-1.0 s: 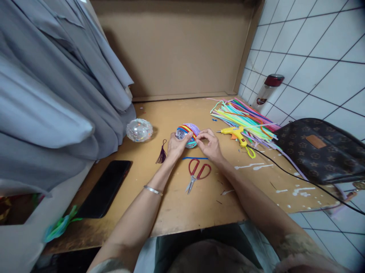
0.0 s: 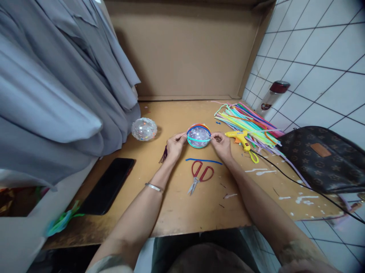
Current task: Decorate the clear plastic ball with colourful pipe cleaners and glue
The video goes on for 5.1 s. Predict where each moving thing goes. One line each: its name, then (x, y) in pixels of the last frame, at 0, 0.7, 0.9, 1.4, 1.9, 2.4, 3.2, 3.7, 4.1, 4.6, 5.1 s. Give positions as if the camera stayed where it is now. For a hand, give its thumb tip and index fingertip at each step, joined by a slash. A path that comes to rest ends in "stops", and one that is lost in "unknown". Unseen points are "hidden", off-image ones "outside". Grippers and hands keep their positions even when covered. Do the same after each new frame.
left hand: (187, 135)/(188, 134) (188, 134)/(185, 137) (187, 134)/(186, 137) (187, 135)/(185, 137) (186, 135)/(185, 138) (186, 136)/(185, 138) (187, 137)/(184, 136) (187, 135)/(185, 137) (186, 133)/(185, 139) (186, 134)/(183, 137) (187, 134)/(180, 134)

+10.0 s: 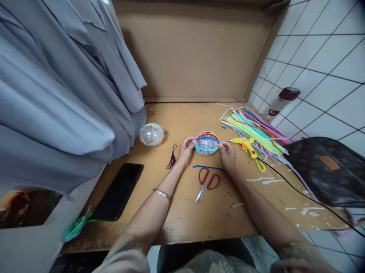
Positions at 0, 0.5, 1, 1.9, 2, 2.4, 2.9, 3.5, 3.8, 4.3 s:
blue pipe cleaner piece: (207, 137) (210, 139) (207, 137) (206, 136) (207, 138) (211, 140) (211, 133) (201, 124) (200, 123) (198, 129)
left hand: (197, 141)/(194, 140) (196, 140)/(194, 140) (195, 139)/(193, 142) (195, 139)/(194, 144) (196, 139)/(193, 144) (197, 140)/(195, 139) (196, 140)/(195, 142) (191, 137)/(191, 141) (190, 137)/(190, 142) (187, 137)/(186, 140)

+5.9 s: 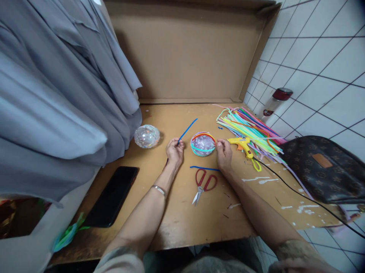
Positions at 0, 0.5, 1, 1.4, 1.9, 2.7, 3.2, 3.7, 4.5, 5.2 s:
clear plastic ball wrapped with colourful pipe cleaners: (203, 144) (203, 144) (203, 143) (204, 140) (204, 140) (203, 141) (204, 140) (205, 137) stops
blue pipe cleaner piece: (188, 129) (175, 147) (203, 151) (205, 147) (202, 146) (204, 148) (204, 147) (205, 150) (206, 154) (202, 160)
left hand: (178, 139)/(177, 142) (181, 141)/(179, 146) (188, 147)/(193, 141) (190, 146)/(193, 139) (186, 143)/(188, 136) (187, 145)/(191, 140) (186, 143)/(189, 138) (188, 145)/(191, 137) (191, 148)/(195, 138) (192, 149)/(195, 153)
right hand: (219, 143)/(217, 141) (220, 142)/(219, 140) (210, 145)/(213, 137) (210, 142)/(211, 134) (216, 141)/(214, 134) (214, 143)/(211, 136) (217, 141)/(213, 135) (218, 141)/(212, 134) (215, 141)/(211, 135) (201, 137)/(212, 121)

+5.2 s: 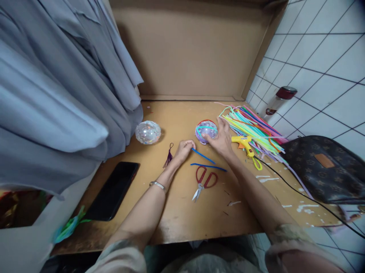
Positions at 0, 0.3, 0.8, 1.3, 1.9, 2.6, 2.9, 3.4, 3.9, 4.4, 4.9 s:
clear plastic ball wrapped with colourful pipe cleaners: (206, 132) (206, 131) (209, 133) (217, 132) (215, 132) (206, 138) stops
blue pipe cleaner piece: (204, 156) (207, 163) (206, 155) stops
left hand: (193, 146)/(196, 150) (199, 151)/(204, 146) (203, 146)/(200, 145) (201, 148)/(201, 143) (198, 147)/(195, 136) (197, 146)/(195, 134) (196, 146)/(195, 134) (196, 145)/(195, 136) (196, 143)/(196, 138) (196, 144)/(197, 143) (196, 144)/(196, 145)
right hand: (203, 134)/(214, 119) (200, 136)/(209, 121) (204, 136)/(215, 123) (212, 136)/(225, 122) (210, 137)/(223, 120) (199, 145)/(210, 127) (202, 149)/(212, 126) (201, 148)/(208, 127) (207, 145)/(211, 127) (204, 146)/(210, 127) (203, 146)/(209, 127)

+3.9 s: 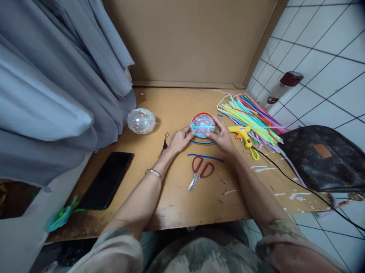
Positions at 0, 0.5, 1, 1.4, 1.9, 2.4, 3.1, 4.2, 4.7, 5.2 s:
left hand: (193, 132)/(193, 128) (193, 134)/(194, 133) (193, 134)/(194, 135) (193, 134)/(193, 134) (194, 134)/(194, 132) (193, 135)/(193, 136) (196, 136)/(194, 133) (197, 134)/(192, 124) (195, 134)/(192, 126) (195, 136)/(191, 121)

